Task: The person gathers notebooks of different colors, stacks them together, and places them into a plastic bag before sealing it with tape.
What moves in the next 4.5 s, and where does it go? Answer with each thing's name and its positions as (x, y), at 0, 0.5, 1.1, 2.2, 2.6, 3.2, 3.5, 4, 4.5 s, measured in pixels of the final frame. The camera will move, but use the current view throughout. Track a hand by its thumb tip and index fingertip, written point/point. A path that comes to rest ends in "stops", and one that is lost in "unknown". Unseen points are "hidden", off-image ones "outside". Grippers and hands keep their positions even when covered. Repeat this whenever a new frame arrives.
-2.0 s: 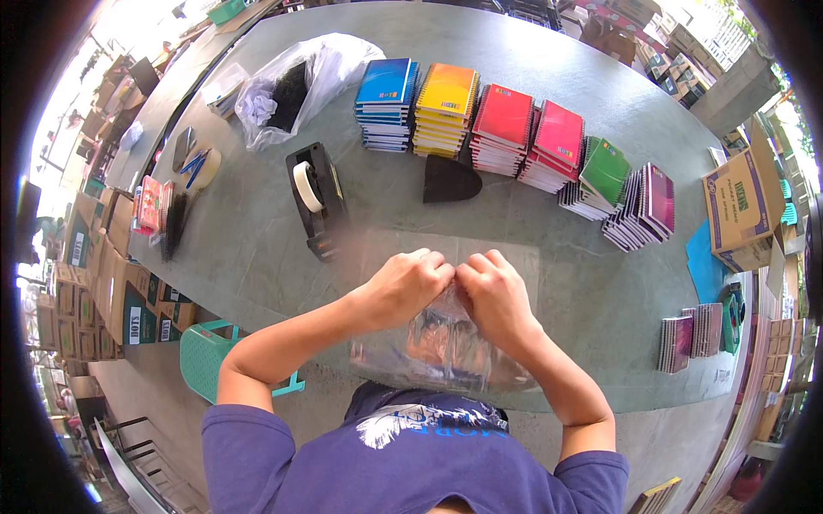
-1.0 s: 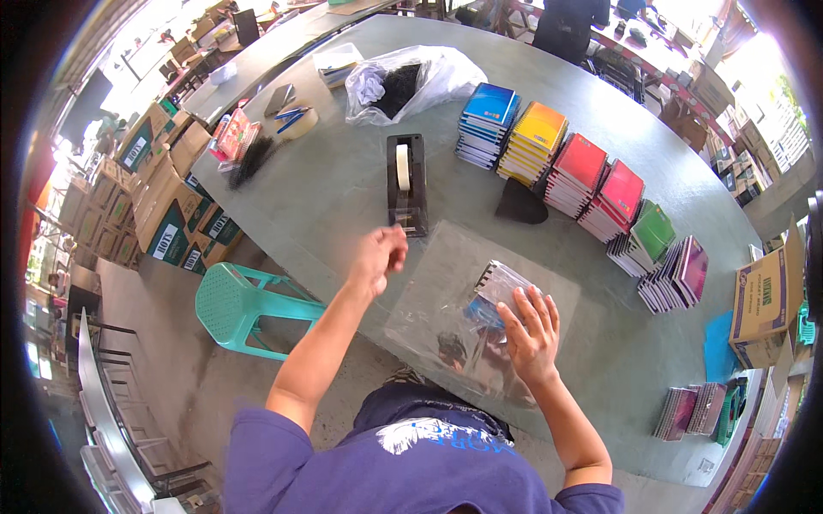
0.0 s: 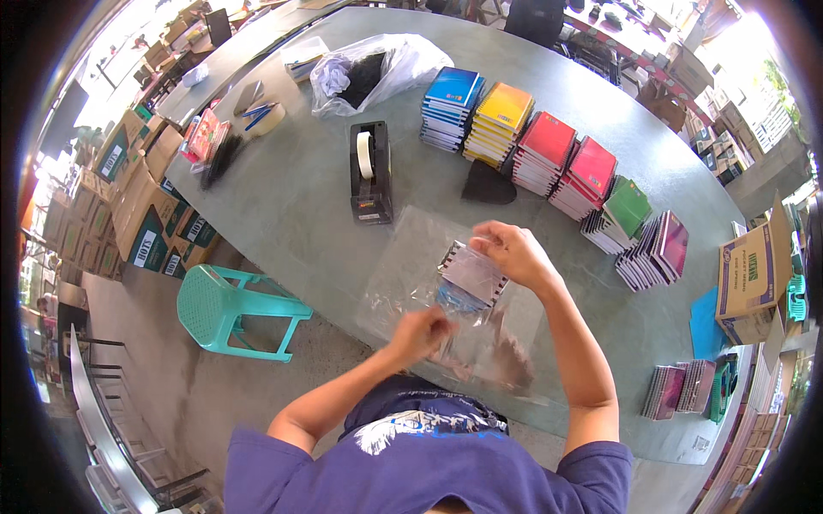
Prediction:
plastic-wrapped notebook bundle: (471, 276) (471, 280) (483, 262) (479, 274) (481, 274) (480, 273) (482, 275) (479, 266) (485, 273)
left hand: (454, 332)/(442, 330) (465, 305)/(460, 257) (462, 286)/(470, 246) (468, 254)/(491, 240) (464, 274)/(474, 275) (474, 260)/(481, 252) (437, 273)/(452, 254) (462, 299)/(477, 238) (469, 281)/(479, 262)
right hand: (463, 268)/(468, 233) (477, 310)/(495, 263) (516, 304)/(527, 281) (480, 318)/(474, 291) (477, 322)/(472, 292) (475, 320)/(469, 292) (480, 318)/(472, 294) (469, 302)/(478, 290) (485, 289)/(490, 274)

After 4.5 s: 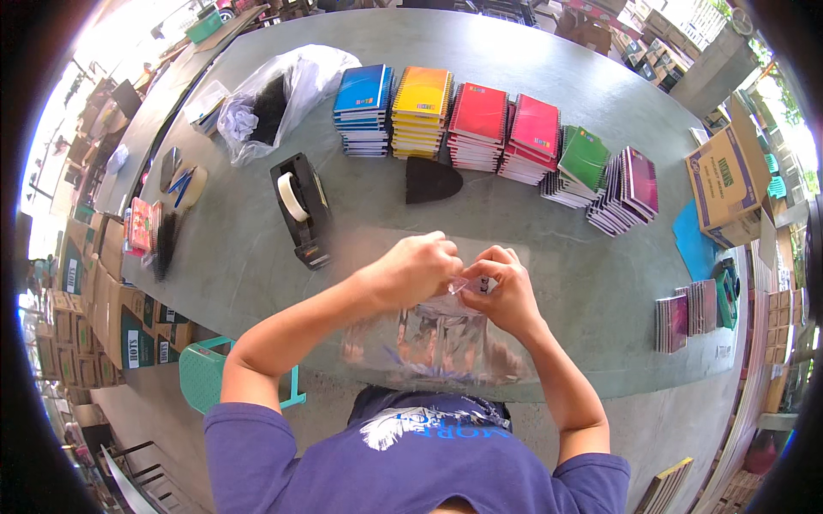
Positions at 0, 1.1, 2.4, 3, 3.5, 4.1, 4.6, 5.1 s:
plastic-wrapped notebook bundle: (455, 289) (430, 298) (485, 315) (673, 318) (679, 324) stops
stack of mixed-color spiral notebooks: hidden hidden hidden hidden hidden (464, 219) (473, 257) (499, 261)
left hand: (442, 293)/(447, 270) (302, 222)/(306, 237) (470, 334)/(492, 296) (581, 357)/(614, 347) (367, 118)/(363, 106) (425, 125)/(420, 108) (436, 118)/(436, 101) (482, 183)/(498, 168)
right hand: (461, 296)/(461, 279) (457, 309)/(438, 283) (500, 277)/(496, 281) (663, 325)/(689, 314) (639, 297)/(664, 276) (468, 216)/(464, 208) (487, 253)/(471, 238) (517, 248)/(499, 247)

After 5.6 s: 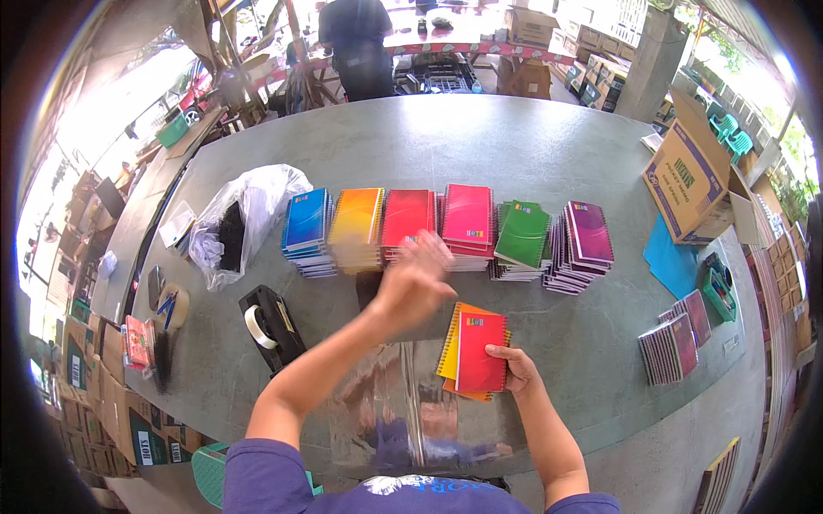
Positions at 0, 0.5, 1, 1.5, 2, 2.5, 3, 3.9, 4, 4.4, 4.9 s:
stack of mixed-color spiral notebooks: (475, 351) (493, 358) (518, 368) (533, 368) (532, 375) (546, 379) (553, 385) (571, 367) (571, 366) (575, 370) (562, 386)
green spiral notebook: hidden hidden hidden (528, 226) (555, 246) (469, 352) (429, 381) (588, 366) (587, 364) (606, 357) (597, 363)
left hand: (436, 283)/(436, 268) (484, 296)/(479, 288) (514, 315)/(528, 316) (535, 284)/(543, 280) (525, 266)/(544, 254) (564, 298)/(570, 293) (434, 354)/(439, 322) (611, 293)/(600, 263) (605, 265)/(592, 231) (583, 334)/(596, 339) (599, 256)/(612, 248)
right hand: (491, 342)/(475, 340) (502, 354)/(490, 347) (557, 350)/(530, 340) (560, 359)/(542, 352) (565, 351)/(535, 352) (569, 390)/(556, 384) (567, 382)/(555, 376) (584, 371)/(571, 360) (582, 370)/(570, 359) (613, 359)/(591, 348) (582, 381)/(567, 374)

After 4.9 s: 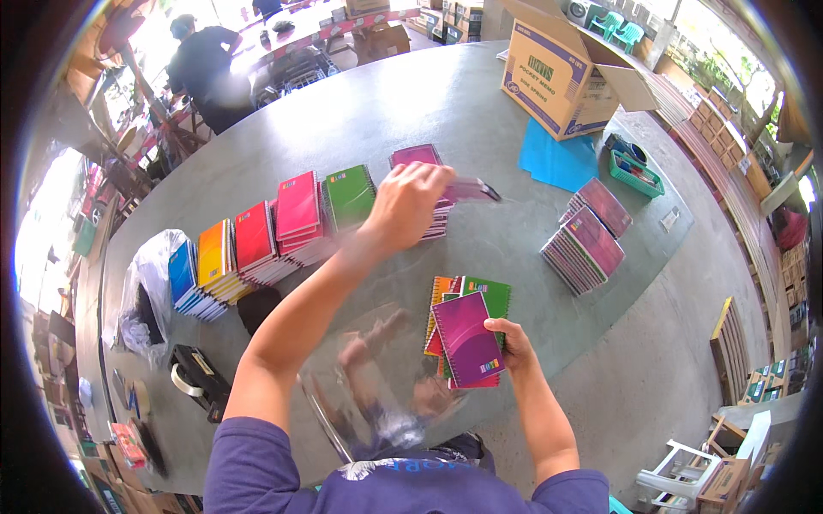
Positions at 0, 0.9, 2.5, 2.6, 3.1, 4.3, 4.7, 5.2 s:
stack of mixed-color spiral notebooks: (467, 333) (437, 386) (356, 411) (352, 401) (324, 389) (320, 397) stops
clear plastic wrapping sheet: (379, 385) (379, 385) (379, 385) (379, 385) (379, 385) (351, 385) (341, 390) (342, 394)
green spiral notebook: (489, 298) (446, 352) hidden hidden hidden hidden hidden hidden
left hand: (432, 189)/(443, 174) (388, 395)/(419, 382) (351, 422)/(327, 397) (350, 425)/(328, 394) (340, 422)/(339, 400) (335, 428)/(315, 417) (379, 417)/(373, 419) (384, 447)/(378, 442)
right hand: (486, 321)/(471, 318) (449, 364)/(423, 361) (356, 419)/(355, 384) (348, 417)/(346, 382) (363, 361)/(364, 345) (399, 393)/(405, 393) (376, 377)/(392, 397) (367, 383)/(375, 368)

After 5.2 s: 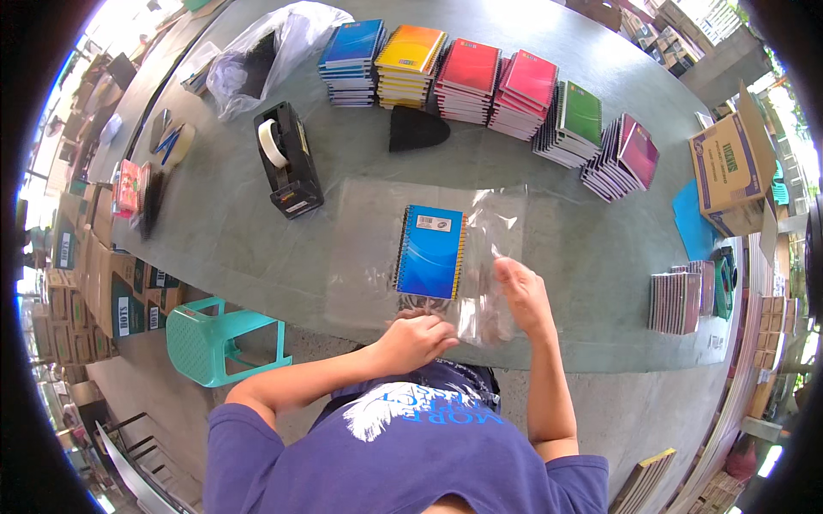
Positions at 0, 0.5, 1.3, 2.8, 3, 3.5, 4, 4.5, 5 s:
clear plastic wrapping sheet: (431, 262) (432, 262) (431, 258) (417, 251) (424, 258) (429, 261) (435, 255) (427, 259) (427, 259)
left hand: (447, 340)/(443, 332) (478, 311)/(464, 312) (431, 218)/(432, 208) (386, 262)/(380, 271) (423, 267)/(414, 264) (428, 279)/(424, 263) (432, 287)/(422, 267) (281, 180)/(287, 192) (433, 241)/(415, 240)
right hand: (491, 269)/(494, 261) (490, 249)/(490, 276) (427, 271)/(438, 276) (429, 292)/(427, 242) (428, 292)/(426, 232) (410, 240)/(423, 175) (453, 279)/(435, 251) (443, 259)/(446, 254) (437, 264)/(443, 199)

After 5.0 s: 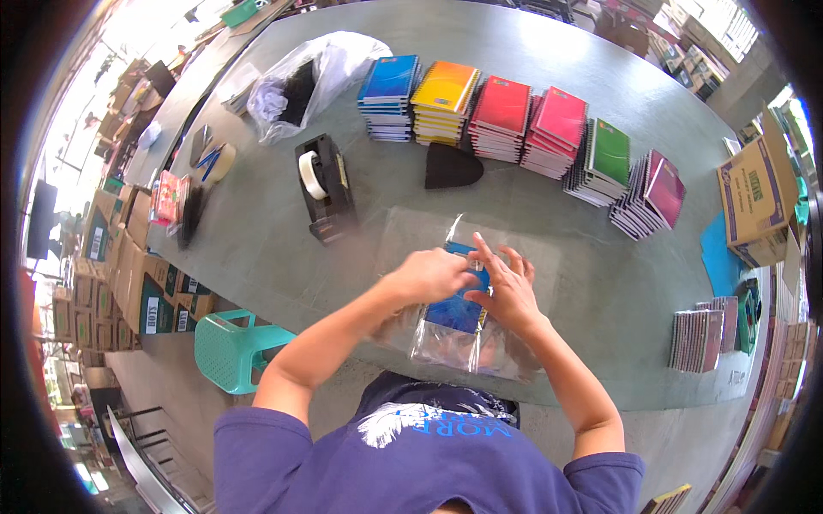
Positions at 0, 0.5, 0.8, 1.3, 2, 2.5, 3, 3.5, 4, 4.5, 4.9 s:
stack of mixed-color spiral notebooks: (459, 288) (466, 280) (464, 281) (464, 279) (465, 279) (466, 279) (466, 277) (463, 277) stops
clear plastic wrapping sheet: (457, 294) (471, 274) (464, 285) (464, 283) (464, 282) (466, 279) (466, 275) (463, 279) (461, 279) (465, 272) (463, 266)
left hand: (463, 278)/(446, 275) (456, 292)/(439, 243) (453, 309)/(456, 249) (437, 300)/(419, 248) (428, 306)/(438, 279) (445, 293)/(444, 279) (451, 280)/(457, 263) (431, 305)/(446, 287) (437, 304)/(432, 263) (455, 278)/(455, 241) (448, 286)/(455, 266)
right hand: (466, 299)/(475, 238) (480, 294)/(506, 259) (451, 311)/(483, 260) (463, 326)/(516, 283) (461, 318)/(466, 293) (471, 313)/(474, 274) (472, 281)/(472, 263) (473, 322)/(455, 296) (475, 297)/(487, 276) (468, 294)/(486, 256) (472, 291)/(470, 264)

